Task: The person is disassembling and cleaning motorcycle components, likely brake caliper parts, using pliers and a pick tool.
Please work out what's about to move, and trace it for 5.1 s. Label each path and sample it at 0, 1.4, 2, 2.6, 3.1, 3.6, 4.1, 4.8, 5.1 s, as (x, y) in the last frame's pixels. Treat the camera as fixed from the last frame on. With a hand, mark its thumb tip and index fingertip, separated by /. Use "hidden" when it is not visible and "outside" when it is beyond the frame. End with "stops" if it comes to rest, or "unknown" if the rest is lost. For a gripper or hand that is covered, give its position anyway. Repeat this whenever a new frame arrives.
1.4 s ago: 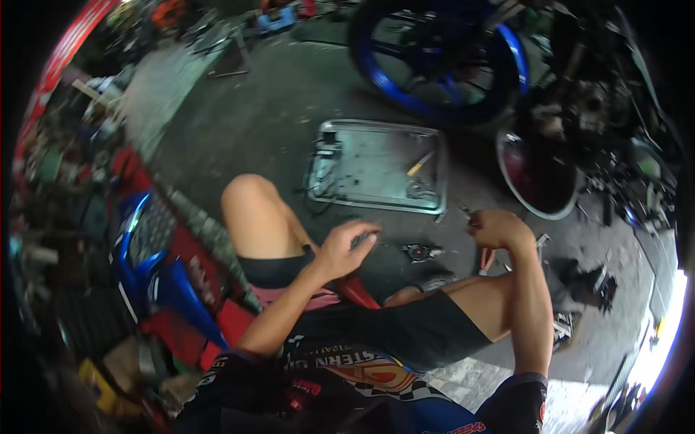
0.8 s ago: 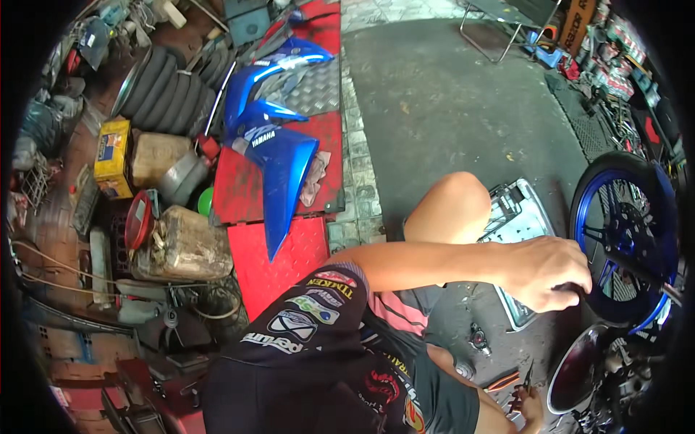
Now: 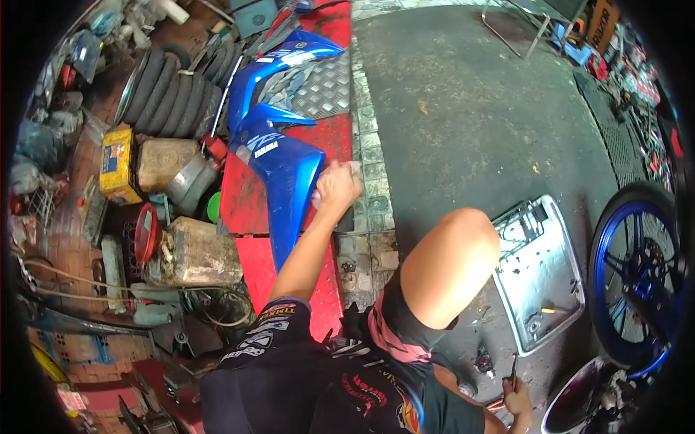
yellow-handled circlip pliers: (513, 376) (489, 336) (515, 357) (513, 374) (516, 390) outside outside (533, 431) outside
pink rag: (326, 189) (483, 198) (530, 337) (552, 369) (560, 370) (485, 325) (493, 328) stops
metal pump housing with bearing: (484, 361) (484, 361) (484, 361) (484, 361) (484, 361) (484, 361) (484, 363) (544, 403) (559, 395)
left hand: (352, 175)/(344, 174) (492, 170)/(491, 177) (546, 326)/(537, 321) (538, 337)/(542, 341) (560, 342)/(555, 337) (483, 329)/(486, 320) (466, 366)/(489, 348) (575, 368)/(549, 398) (593, 357)/(571, 392)
right hand: (505, 383)/(507, 383) (474, 357)/(471, 340) (493, 381)/(498, 359) (492, 396)/(497, 375) (498, 406)/(504, 390) outside/(538, 428) outside/(541, 424) (517, 433)/(524, 426) outside

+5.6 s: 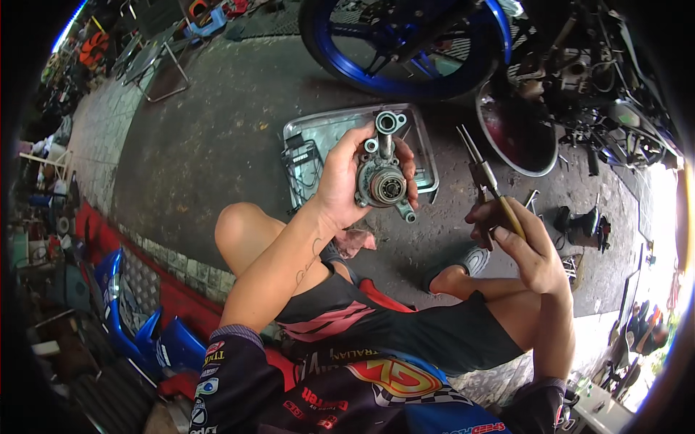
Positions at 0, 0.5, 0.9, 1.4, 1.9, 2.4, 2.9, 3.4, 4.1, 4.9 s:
yellow-handled circlip pliers: (489, 184) (459, 192) (461, 184) (467, 192) (499, 171) (460, 176) (524, 186) (526, 213) (514, 214) (481, 199)
metal pump housing with bearing: (383, 179) (378, 169) (401, 183) (396, 172) (401, 180) (410, 201) (432, 224) (431, 210) (430, 207) (415, 191)
left hand: (364, 122)/(409, 153) (353, 120)/(396, 142) (388, 134)/(422, 158) (377, 123)/(415, 149) (410, 163)/(431, 154) (418, 161)/(439, 149) (442, 189)/(461, 176) (437, 211)/(443, 159) (431, 212)/(438, 161) (419, 205)/(418, 150)
right hand: (497, 237)/(477, 216) (471, 230)/(453, 217) (462, 214)/(448, 213) (476, 226)/(457, 223) (498, 206)/(502, 193) (479, 208)/(513, 162) (581, 194)/(574, 153) (649, 275)/(609, 139) (630, 301)/(616, 148) (599, 303)/(601, 150)

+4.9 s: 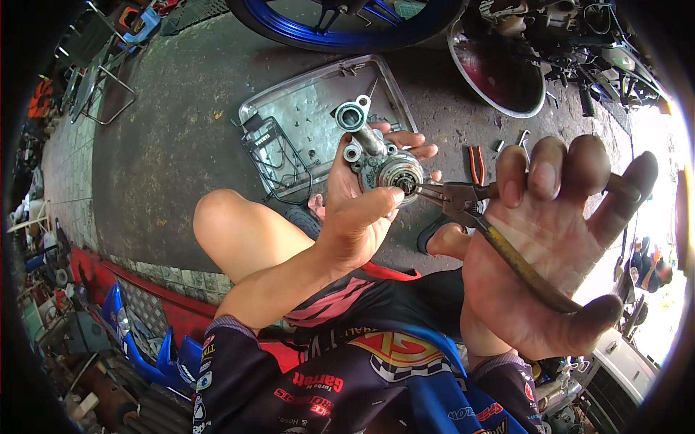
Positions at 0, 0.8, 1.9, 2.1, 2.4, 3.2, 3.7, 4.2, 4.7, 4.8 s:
yellow-handled circlip pliers: (480, 206) (471, 204) (464, 233) (470, 227) (471, 210) (459, 220) (467, 218) (471, 211) (463, 207) (462, 206)
metal pump housing with bearing: (391, 171) (388, 172) (377, 180) stops
left hand: (397, 195)/(386, 121) (395, 197)/(381, 124) (396, 207)/(362, 134) (398, 209)/(361, 132) (393, 212)/(357, 132) (396, 207)/(362, 137) (403, 207)/(371, 135) (398, 208)/(362, 134) stops
right hand: (612, 366)/(646, 146) (598, 391)/(652, 139) (529, 395)/(579, 368) (533, 387)/(615, 344) (545, 362)/(669, 253) (442, 345)/(541, 354) (517, 348)/(570, 359) unknown

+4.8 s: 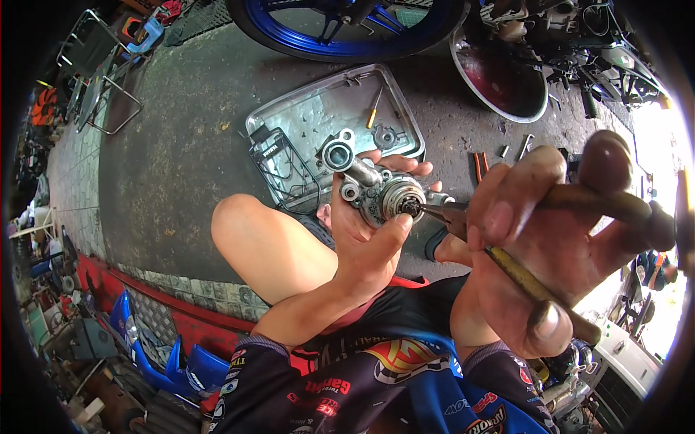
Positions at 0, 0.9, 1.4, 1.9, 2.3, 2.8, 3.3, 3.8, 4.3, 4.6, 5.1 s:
yellow-handled circlip pliers: (469, 226) (467, 217) (473, 227) (485, 228) (472, 217) (454, 225) (458, 238) (466, 220) (530, 231) (519, 246) (516, 244)
metal pump housing with bearing: (389, 193) (392, 190) (384, 193) (378, 193) (376, 186) (376, 184) (380, 191) (379, 188) (383, 183) (387, 193) (390, 198)
left hand: (407, 220)/(371, 148) (406, 214)/(376, 147) (402, 217)/(367, 150) (397, 212)/(360, 143) (392, 211)/(355, 145) (391, 209)/(364, 144) (396, 213)/(365, 146) (395, 216)/(363, 156) (376, 190)/(374, 134) (346, 166)/(383, 136) (376, 192)/(388, 136)

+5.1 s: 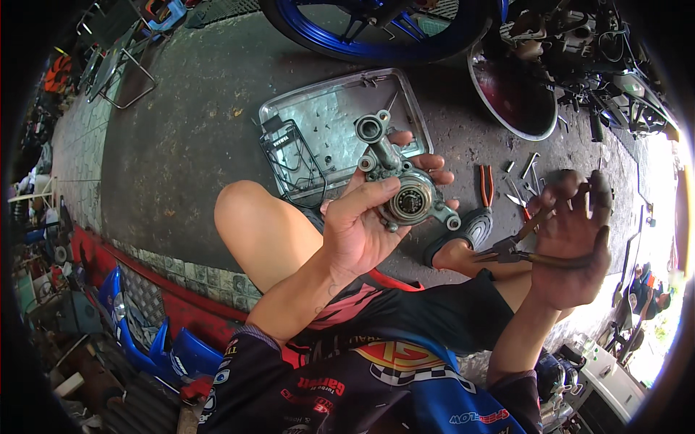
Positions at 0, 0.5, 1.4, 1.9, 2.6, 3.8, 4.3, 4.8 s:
yellow-handled circlip pliers: (519, 248) (548, 231) (471, 243) (509, 242) (466, 222) (439, 218) (434, 217) (425, 216)
metal pump housing with bearing: (404, 192) (408, 200) (403, 176) (370, 189) (379, 200) (385, 199) stops
left hand: (392, 184)/(407, 133) (374, 164)/(428, 148) (319, 150)/(413, 124) (296, 148)/(384, 147) (304, 158)/(397, 159) (319, 153)/(408, 161) (322, 153)/(406, 161) (326, 152)/(404, 162)
right hand: (612, 238)/(584, 164) (648, 264)/(638, 149) (440, 209)/(448, 197) (604, 230)/(591, 160) (614, 328)/(644, 171) (562, 352)/(649, 174) (534, 372)/(647, 190) (488, 372)/(632, 186)

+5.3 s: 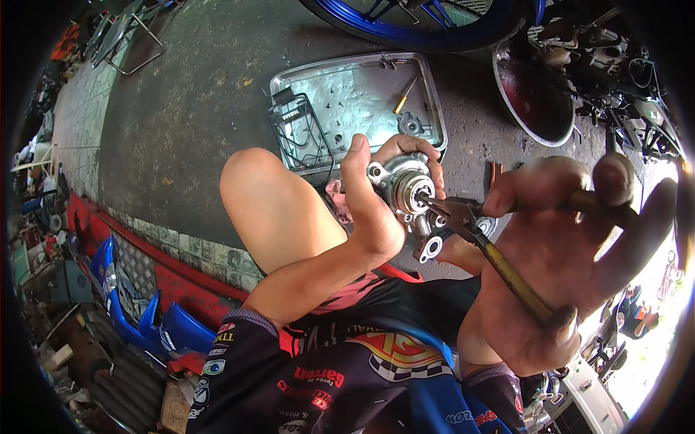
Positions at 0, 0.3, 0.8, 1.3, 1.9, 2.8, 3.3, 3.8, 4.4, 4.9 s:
yellow-handled circlip pliers: (474, 221) (471, 220) (475, 215) (476, 216) (476, 217) (510, 217) (487, 224) (478, 225) (469, 227) (465, 224)
left hand: (350, 130)/(432, 152) (357, 135)/(431, 157) (354, 136)/(430, 157) (358, 134)/(430, 158) (360, 133)/(431, 158) (361, 127)/(443, 159) (368, 125)/(442, 162) (366, 124)/(441, 163) (366, 131)/(438, 165) (364, 133)/(437, 165)
right hand: (547, 388)/(661, 204) (543, 367)/(641, 237) (520, 328)/(584, 260) (528, 323)/(591, 225) (525, 326)/(597, 235) (596, 331)/(652, 281) (572, 343)/(672, 199) unknown

